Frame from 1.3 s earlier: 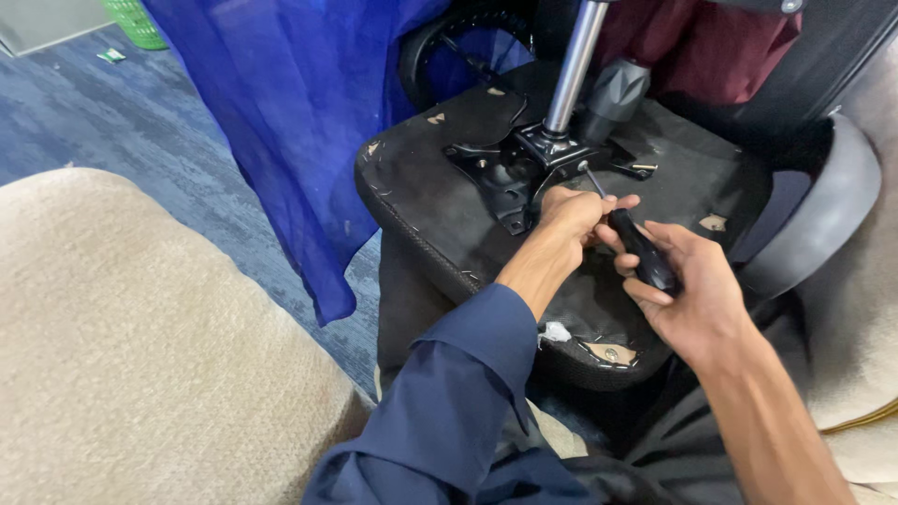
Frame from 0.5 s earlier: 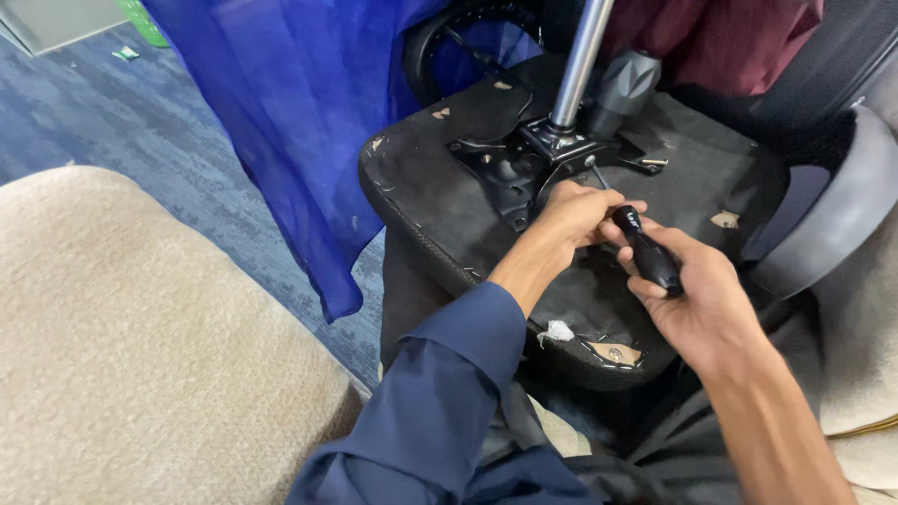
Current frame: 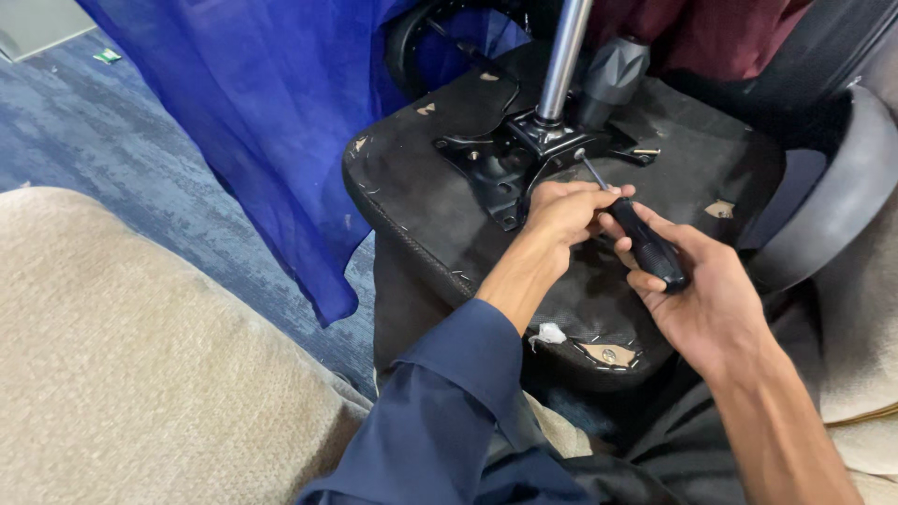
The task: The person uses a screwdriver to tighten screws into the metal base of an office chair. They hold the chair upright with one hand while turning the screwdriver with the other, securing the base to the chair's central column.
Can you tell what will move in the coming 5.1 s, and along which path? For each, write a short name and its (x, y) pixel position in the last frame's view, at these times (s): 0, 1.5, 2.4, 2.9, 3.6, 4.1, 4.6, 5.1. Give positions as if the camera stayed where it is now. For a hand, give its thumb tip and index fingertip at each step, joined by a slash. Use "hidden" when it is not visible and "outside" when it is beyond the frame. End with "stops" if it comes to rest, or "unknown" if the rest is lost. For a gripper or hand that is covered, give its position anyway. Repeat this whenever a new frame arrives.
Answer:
black-handled screwdriver: (636, 231) (675, 175) (694, 133) (685, 141) (685, 148) stops
left hand: (619, 191)/(626, 196) (627, 187)/(642, 142) (592, 161)/(585, 102) (576, 168)/(575, 114) (567, 161)/(557, 150) stops
right hand: (655, 213)/(623, 206) (644, 169)/(708, 136) (698, 128)/(746, 107) (680, 138)/(727, 112) (682, 150)/(730, 118) (675, 148)/(716, 122) stops

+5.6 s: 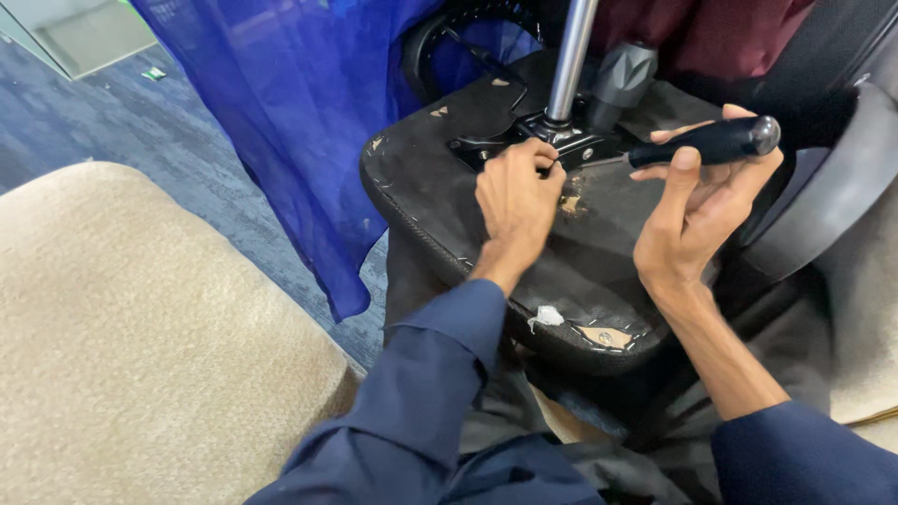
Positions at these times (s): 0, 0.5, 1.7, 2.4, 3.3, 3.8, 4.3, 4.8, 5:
black-handled screwdriver: (685, 146) (686, 148) (693, 178) (686, 195) (682, 155) (702, 118) (706, 115) (696, 124) (698, 120)
left hand: (561, 159)/(550, 151) (554, 180)/(511, 135) (570, 181)/(525, 151) (568, 185)/(513, 120) (618, 171)/(620, 133) (611, 159)/(631, 128) (616, 155)/(628, 132) (623, 151)/(619, 128) (614, 151)/(617, 133)
right hand: (686, 144)/(726, 118) (691, 145)/(730, 119) (678, 163)/(710, 158) (656, 176)/(666, 174) (645, 144)/(669, 139) (670, 108)/(713, 82) (671, 118)/(735, 82) (644, 121)/(683, 112) (653, 113)/(693, 89)

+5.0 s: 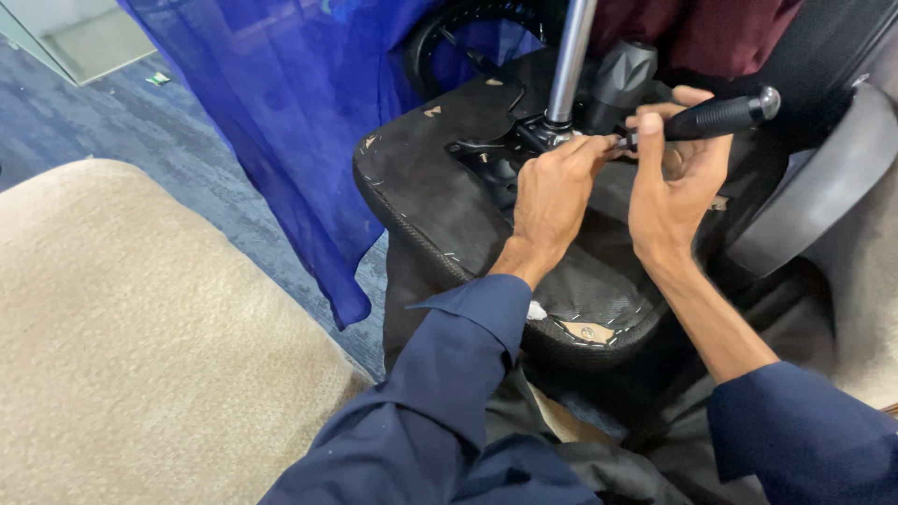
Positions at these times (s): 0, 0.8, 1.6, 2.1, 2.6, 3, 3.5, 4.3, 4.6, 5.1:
black-handled screwdriver: (688, 123) (684, 120) (688, 118) (695, 119) (698, 125) (695, 127) (692, 122) (678, 140) stops
left hand: (607, 155)/(610, 137) (593, 160)/(611, 130) (606, 154)/(600, 135) (598, 155)/(604, 141) (591, 160)/(604, 142) (609, 160)/(606, 139) (596, 160)/(611, 127) (605, 163)/(604, 138) (593, 169)/(613, 137) (586, 167)/(584, 139)
right hand: (643, 117)/(681, 93) (629, 127)/(675, 96) (635, 126)/(654, 116) (652, 126)/(690, 89) (656, 118)/(686, 98) (642, 126)/(674, 121) (638, 134)/(673, 112) (630, 144)/(653, 131) (630, 137)/(662, 133) (630, 146)/(663, 133)

